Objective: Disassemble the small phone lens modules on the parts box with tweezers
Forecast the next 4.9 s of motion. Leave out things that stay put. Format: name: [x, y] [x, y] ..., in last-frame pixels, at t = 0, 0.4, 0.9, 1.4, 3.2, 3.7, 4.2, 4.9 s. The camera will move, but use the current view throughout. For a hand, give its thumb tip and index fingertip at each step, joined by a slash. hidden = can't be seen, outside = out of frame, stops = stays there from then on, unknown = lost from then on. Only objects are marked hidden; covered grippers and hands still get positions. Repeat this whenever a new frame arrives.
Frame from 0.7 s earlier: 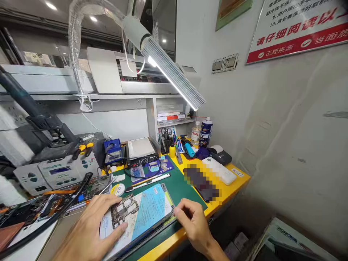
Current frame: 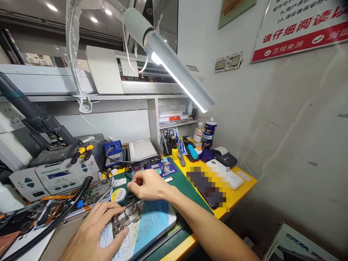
phone circuit board: [126, 218] [127, 215] [128, 214] [117, 202] hidden hidden hidden hidden
left hand: [125, 224]/[123, 210] [123, 224]/[121, 208] [123, 222]/[122, 204] [119, 212]/[119, 196] [4, 212]/outside unknown

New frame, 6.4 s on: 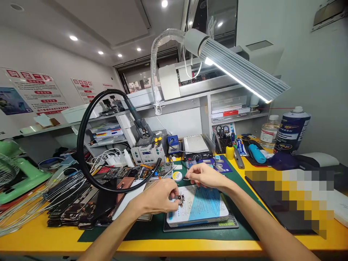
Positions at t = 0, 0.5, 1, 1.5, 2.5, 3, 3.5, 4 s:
camera module with long flex cable: hidden hidden hidden hidden [182, 179] [182, 187] [177, 191] [177, 192]
left hand: [179, 199]/[177, 194] [164, 183]/[163, 178] [140, 166]/[138, 163] [140, 167]/[138, 163] [184, 179]/[180, 175] [181, 183]/[180, 181] [176, 189]/[175, 186] [142, 166]/[141, 164]
right hand: [185, 177]/[185, 178] [185, 177]/[185, 179] [184, 177]/[185, 179] [184, 177]/[185, 180] [185, 174]/[185, 177] [183, 182]/[183, 185] [184, 172]/[184, 175] [184, 171]/[185, 175]

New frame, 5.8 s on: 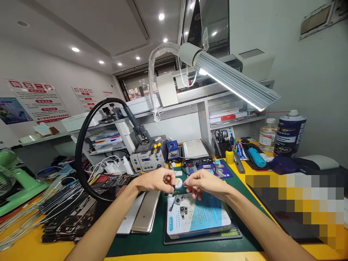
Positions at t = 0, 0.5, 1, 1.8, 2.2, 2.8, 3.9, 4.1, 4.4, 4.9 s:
large square camera module: [174, 188] [186, 192] [192, 196] [192, 198] [192, 198] [193, 197] [193, 198] [193, 198] [193, 197] [196, 197]
left hand: [176, 187]/[177, 185] [190, 190]/[192, 188] [176, 189]/[176, 188] [173, 193]/[170, 195] [171, 199]/[174, 195] [176, 202]/[179, 197] stops
right hand: [183, 183]/[183, 188] [183, 191]/[185, 195] [191, 190]/[192, 193] [196, 195]/[203, 200] [201, 189]/[203, 191] [200, 200]/[197, 196] [202, 193]/[200, 194] [199, 195]/[198, 193] [196, 202]/[196, 196] [201, 200]/[199, 196]

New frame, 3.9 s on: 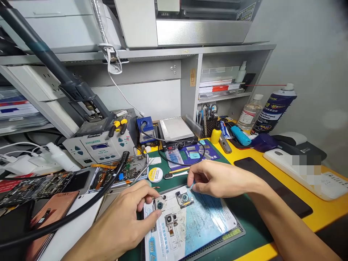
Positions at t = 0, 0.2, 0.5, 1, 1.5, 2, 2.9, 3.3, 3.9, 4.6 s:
dual-lens camera module: [171, 220] [171, 220] [171, 220] [171, 220] [171, 220] [171, 220] [180, 220] stops
camera module with long flex cable: [160, 205] [160, 206] [160, 206] [161, 208] [159, 214] [159, 224] [159, 224] [161, 216] [161, 213] [162, 211]
left hand: [157, 206]/[157, 200] [156, 208]/[157, 202] [158, 208]/[159, 201] [157, 208]/[161, 201] [153, 219]/[159, 207] [160, 228]/[166, 223] [151, 215]/[157, 198] [158, 210]/[159, 204] stops
right hand: [197, 191]/[192, 190] [194, 194]/[190, 190] [191, 206]/[187, 196] [197, 201]/[192, 195] [198, 197]/[190, 189] [199, 197]/[188, 187] [198, 198]/[190, 191] [197, 198]/[191, 191] [198, 198]/[191, 192] [195, 196]/[190, 188]

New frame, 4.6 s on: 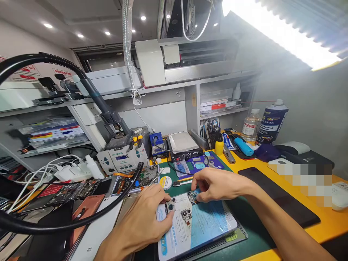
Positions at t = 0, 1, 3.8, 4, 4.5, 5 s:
white cleaning toothbrush: [183, 182] [183, 182] [187, 181] [187, 174] [184, 178] [188, 183]
left hand: [169, 210]/[170, 204] [154, 258]/[167, 199] [168, 241]/[160, 228] [153, 184]/[145, 189] [150, 185]/[146, 181] [151, 181]/[146, 183]
right hand: [199, 198]/[195, 192] [196, 189]/[195, 185] [199, 182]/[198, 177] [199, 179]/[198, 173] [195, 181]/[195, 177] [200, 182]/[202, 180]

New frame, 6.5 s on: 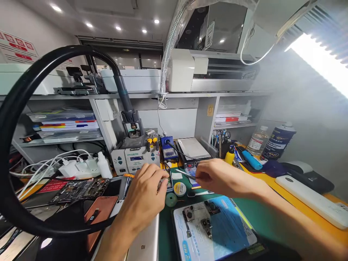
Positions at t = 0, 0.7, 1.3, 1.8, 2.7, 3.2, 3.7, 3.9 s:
metal tweezers: [186, 174] [205, 178] [193, 180] [191, 178] [196, 172] [205, 169] [204, 173] [204, 174]
green desoldering wick spool: [171, 199] [171, 199] [172, 198] [172, 198] [184, 198] [186, 199] [188, 202] [189, 202]
left hand: [166, 181]/[169, 183] [175, 201]/[170, 201] [174, 199]/[170, 196] [173, 196]/[171, 192] [183, 190]/[185, 195] [187, 183]/[187, 195] [189, 186]/[188, 198] [189, 187]/[189, 199]
right hand: [200, 179]/[203, 185] [210, 186]/[216, 188] [192, 183]/[193, 186] [189, 184]/[189, 188] [193, 173]/[196, 177] [204, 167]/[201, 169] [202, 172]/[200, 174] [201, 171]/[201, 175]

